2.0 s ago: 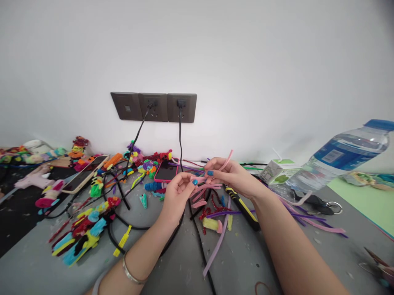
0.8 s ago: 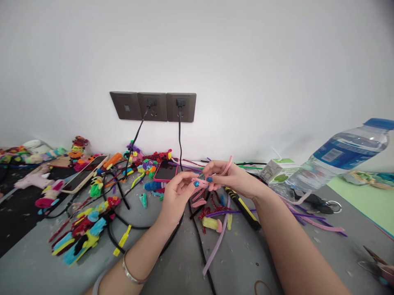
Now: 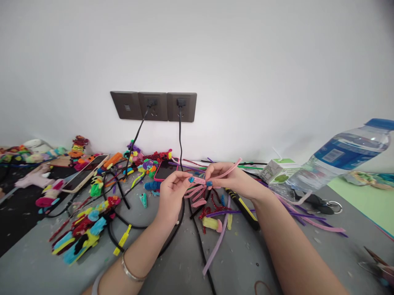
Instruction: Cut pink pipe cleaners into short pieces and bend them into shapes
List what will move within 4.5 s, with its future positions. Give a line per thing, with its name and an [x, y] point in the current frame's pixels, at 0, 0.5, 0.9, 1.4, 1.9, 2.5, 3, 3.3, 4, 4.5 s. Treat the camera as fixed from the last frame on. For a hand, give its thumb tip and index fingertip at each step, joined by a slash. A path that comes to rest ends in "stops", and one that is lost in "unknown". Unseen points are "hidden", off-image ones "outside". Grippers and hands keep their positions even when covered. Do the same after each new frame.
pink pipe cleaner: [209, 179] [210, 182] [210, 188] [210, 179] [207, 181] [209, 173] [208, 177] [207, 177] stops
left hand: [193, 177]/[191, 177] [194, 179]/[192, 178] [199, 182]/[196, 182] [201, 181]/[198, 178] [201, 181]/[198, 185] [205, 184]/[198, 189] [212, 192]/[203, 197] [212, 191]/[209, 196] [205, 190]/[211, 200] [199, 184]/[204, 180]
right hand: [205, 183]/[207, 183] [207, 185]/[208, 186] [209, 190]/[210, 191] [209, 178]/[211, 179] [202, 185]/[204, 184] [208, 175]/[209, 177] [207, 178]/[209, 177] [205, 176]/[208, 175] stops

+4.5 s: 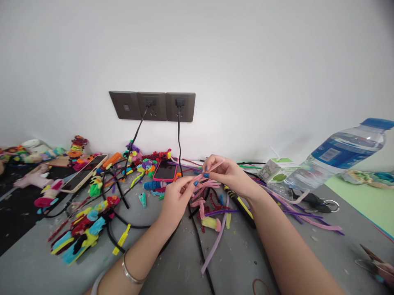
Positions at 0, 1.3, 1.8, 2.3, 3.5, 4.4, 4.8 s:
pink pipe cleaner: [203, 175] [200, 178] [197, 180] [196, 178] [203, 176] stops
left hand: [198, 183]/[202, 179] [194, 177]/[187, 176] [192, 175]/[187, 176] [197, 178]/[193, 179] [201, 190]/[202, 188] [198, 188]/[198, 192] [197, 189]/[197, 195]
right hand: [204, 173]/[208, 172] [195, 180]/[198, 181] [197, 183]/[201, 184] [201, 179]/[204, 180] [202, 175]/[204, 174] stops

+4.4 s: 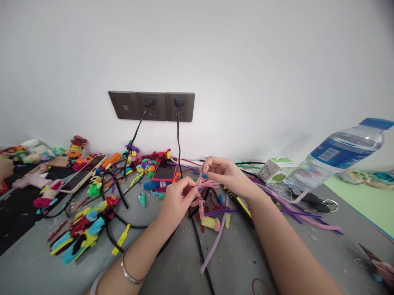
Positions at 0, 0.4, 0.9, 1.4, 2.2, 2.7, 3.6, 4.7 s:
left hand: [198, 188]/[198, 192] [197, 189]/[196, 195] [197, 185]/[202, 184] [196, 184]/[199, 185] stops
right hand: [203, 174]/[205, 173] [202, 173]/[204, 173] [200, 174]/[201, 176] [199, 173]/[199, 178] [199, 171]/[193, 173] [201, 173]/[196, 173] [198, 173]/[195, 174] [196, 181]/[196, 179]

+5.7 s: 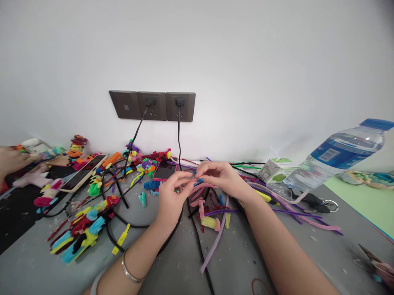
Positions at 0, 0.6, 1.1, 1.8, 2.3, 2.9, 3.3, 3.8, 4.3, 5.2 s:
pink pipe cleaner: [194, 180] [196, 180] [194, 180] [189, 175] [186, 176] [186, 176] [195, 182] [192, 181] [193, 181] hidden
pink pipe cleaner: hidden hidden hidden [197, 187] [196, 188] [219, 156] [222, 164] [214, 175] stops
left hand: [194, 181]/[192, 178] [194, 181]/[194, 182] [193, 182]/[195, 182] [189, 177]/[189, 178] [187, 177]/[188, 177] [188, 179]/[188, 177] [196, 186]/[199, 184] [195, 184]/[196, 180] [196, 184]/[197, 180] [199, 184]/[199, 183]
right hand: [198, 178]/[196, 179] [198, 178]/[197, 177] [198, 178]/[197, 179] [200, 179]/[197, 179] [203, 183]/[200, 186] [216, 155]/[217, 159] [217, 152]/[214, 171] [201, 175]/[208, 175] [203, 180]/[203, 179] [205, 181]/[207, 181]

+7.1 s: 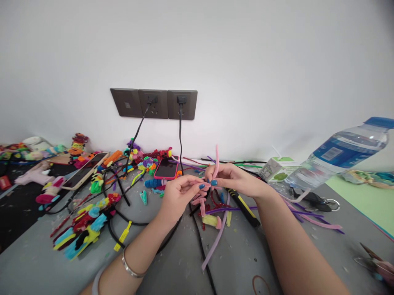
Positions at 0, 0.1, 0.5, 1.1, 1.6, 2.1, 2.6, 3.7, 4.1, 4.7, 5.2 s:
pink pipe cleaner: [214, 176] [214, 176] [215, 174] [210, 175] [209, 177] [209, 176] [208, 173] [204, 174] [202, 174] [201, 178] [204, 183]
left hand: [204, 184]/[204, 184] [206, 186]/[205, 186] [207, 186]/[203, 183] [204, 180]/[198, 187] [216, 198]/[208, 204] [208, 191]/[206, 200] [202, 186]/[213, 190] [193, 173]/[187, 175] [196, 173]/[190, 176] [207, 184]/[197, 182] [209, 188]/[197, 187]
right hand: [211, 182]/[210, 184] [212, 185]/[211, 187] [213, 180]/[212, 182] [206, 180]/[208, 180] [209, 184]/[209, 182] [209, 178]/[211, 178] [207, 178]/[209, 178] [200, 177]/[200, 176] [200, 178]/[201, 178] [203, 176]/[202, 177] [203, 179]/[203, 179]

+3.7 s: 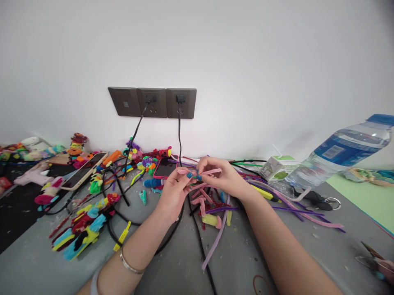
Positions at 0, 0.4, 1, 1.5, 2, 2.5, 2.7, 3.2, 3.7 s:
pink pipe cleaner: [203, 174] [202, 174] [200, 178] [204, 182] [202, 178] [201, 180] [201, 180] [200, 181] [200, 178]
left hand: [193, 172]/[187, 175] [195, 173]/[189, 175] [206, 183]/[196, 182] [209, 187]/[197, 187] [201, 186]/[207, 189] [198, 186]/[203, 191] [198, 187]/[202, 196] [203, 187]/[206, 189] [199, 183]/[206, 184]

